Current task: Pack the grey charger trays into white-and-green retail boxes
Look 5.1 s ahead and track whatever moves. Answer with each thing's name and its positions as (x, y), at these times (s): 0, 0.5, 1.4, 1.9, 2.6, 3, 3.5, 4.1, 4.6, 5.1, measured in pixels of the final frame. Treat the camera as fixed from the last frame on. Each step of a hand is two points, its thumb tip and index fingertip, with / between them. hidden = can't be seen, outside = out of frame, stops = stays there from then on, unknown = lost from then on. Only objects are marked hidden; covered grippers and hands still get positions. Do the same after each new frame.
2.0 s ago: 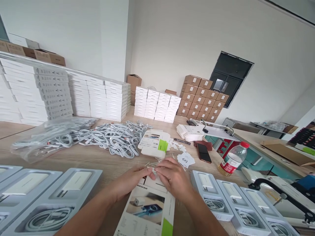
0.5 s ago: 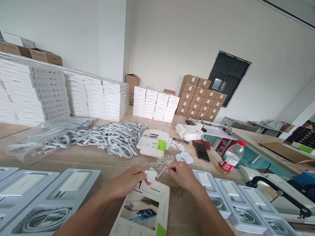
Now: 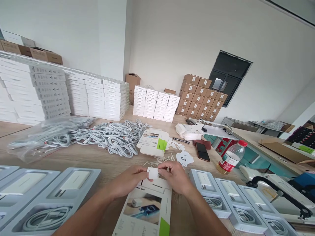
white-and-green retail box: (145, 208) (145, 202) (143, 199) (144, 200) (147, 200) (146, 189) (146, 191) (147, 171) (149, 182) (143, 194)
right hand: (160, 169)/(157, 170) (162, 167)/(158, 170) (161, 169)/(157, 170) (159, 172)/(159, 162) (161, 170)/(165, 167) (165, 160)/(168, 154) (168, 157)/(166, 160) (163, 158)/(160, 154) (166, 160)/(163, 153) (165, 160)/(164, 158)

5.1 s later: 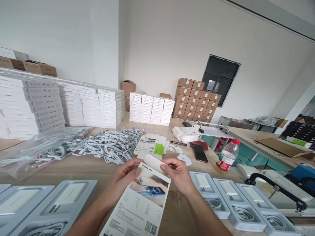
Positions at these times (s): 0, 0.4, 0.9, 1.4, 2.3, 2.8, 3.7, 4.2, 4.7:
white-and-green retail box: (140, 202) (142, 203) (145, 203) (142, 197) (137, 195) (140, 195) (154, 177) (148, 167) (155, 207)
small white printed card: (182, 161) (182, 161) (182, 161) (182, 161) (182, 161) (182, 161) (180, 162) (163, 172) hidden
white hang tab: hidden hidden hidden (157, 165) (154, 161) (153, 163) hidden hidden (156, 174)
left hand: (143, 167)/(147, 162) (145, 170)/(149, 165) (147, 170)/(148, 161) (144, 165)/(144, 162) (141, 161)/(141, 159) (142, 162)/(141, 159) (139, 164)/(141, 165) (131, 161)/(133, 161) (149, 182)/(153, 179)
right hand: (161, 165)/(161, 163) (164, 164)/(164, 168) (159, 170)/(161, 172) (162, 166)/(156, 167) (163, 168)/(157, 164) (159, 167)/(151, 163) (183, 156)/(180, 155) (174, 167)/(168, 169) (157, 172)/(158, 182)

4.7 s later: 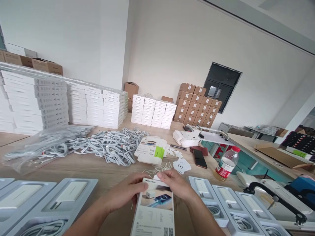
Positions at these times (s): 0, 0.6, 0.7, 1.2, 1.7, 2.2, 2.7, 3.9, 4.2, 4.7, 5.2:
white-and-green retail box: (155, 210) (151, 215) (153, 209) (158, 164) (153, 162) (152, 163) (148, 155) (143, 197) (145, 201) (145, 204) (142, 205)
grey charger tray: (208, 199) (208, 199) (208, 199) (208, 199) (202, 201) (181, 157) hidden hidden hidden hidden hidden
white hang tab: (157, 177) (157, 177) (157, 177) (137, 162) (130, 165) (130, 168) (127, 170) hidden hidden hidden hidden
left hand: (150, 184)/(154, 181) (152, 189)/(152, 185) (151, 183)/(152, 180) (144, 172)/(146, 164) (139, 174)/(142, 166) (141, 176)/(143, 167) (143, 172)/(142, 159) (147, 170)/(149, 164) (149, 175)/(152, 168) (151, 178)/(152, 166) (148, 178)/(151, 169)
right hand: (158, 174)/(158, 185) (157, 184)/(157, 186) (161, 178)/(161, 180) (215, 198)/(196, 172) (214, 212)/(194, 176) (190, 157)/(191, 142) (167, 149)/(172, 138) (161, 169)/(160, 165) (162, 169)/(161, 173) (159, 175)/(159, 179) (158, 176)/(156, 178)

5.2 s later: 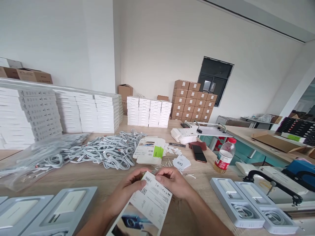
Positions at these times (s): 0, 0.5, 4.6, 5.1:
white-and-green retail box: (143, 207) (141, 200) hidden hidden
left hand: (147, 179)/(150, 171) (142, 171)/(143, 167) unknown
right hand: (156, 177)/(155, 179) (160, 170)/(153, 170) unknown

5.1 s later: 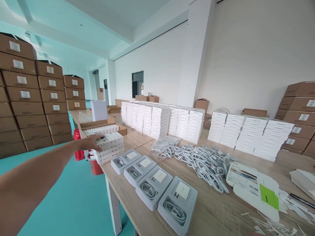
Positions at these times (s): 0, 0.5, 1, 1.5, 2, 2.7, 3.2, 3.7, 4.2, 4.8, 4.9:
white-and-green retail box: (108, 139) (139, 136) hidden hidden hidden hidden hidden hidden hidden hidden hidden
white-and-green retail box: (253, 187) (253, 187) (253, 187) (253, 187) (254, 177) outside outside outside outside outside outside
white hang tab: hidden hidden (262, 223) (262, 223) (262, 223) (262, 223) (262, 223) (262, 223) (262, 223) (262, 223) (258, 214)
left hand: (111, 140)/(105, 137) (180, 146)/(176, 128) (286, 217)/(275, 214) (270, 208)/(266, 210) (244, 179)/(246, 195) outside outside/(285, 235) unknown

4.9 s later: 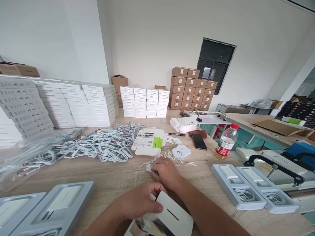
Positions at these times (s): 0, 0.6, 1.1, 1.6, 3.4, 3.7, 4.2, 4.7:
white-and-green retail box: (160, 222) (148, 206) (147, 205) (151, 212) (147, 201) (148, 200) stops
white hang tab: (149, 168) (152, 166) (150, 168) (158, 181) hidden hidden hidden hidden
left hand: (163, 210)/(168, 199) (149, 169)/(152, 175) (146, 167)/(149, 174) (153, 178)/(152, 191) (147, 169)/(146, 170) (146, 169)/(148, 167) (151, 171)/(150, 166) unknown
right hand: (153, 173)/(153, 175) (159, 167)/(152, 170) (155, 174)/(150, 177) (154, 174)/(155, 184) (160, 167)/(158, 173) (160, 169)/(161, 177) (158, 174)/(155, 158) (157, 173)/(155, 163)

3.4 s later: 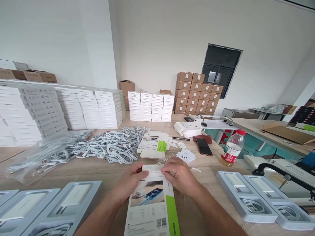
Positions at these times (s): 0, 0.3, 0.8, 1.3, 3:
white-and-green retail box: (151, 203) (153, 202) (155, 202) (154, 203) (149, 188)
right hand: (164, 170)/(162, 176) (164, 172)/(165, 180) (162, 177)/(159, 161) (162, 175)/(160, 165) (169, 156)/(166, 158)

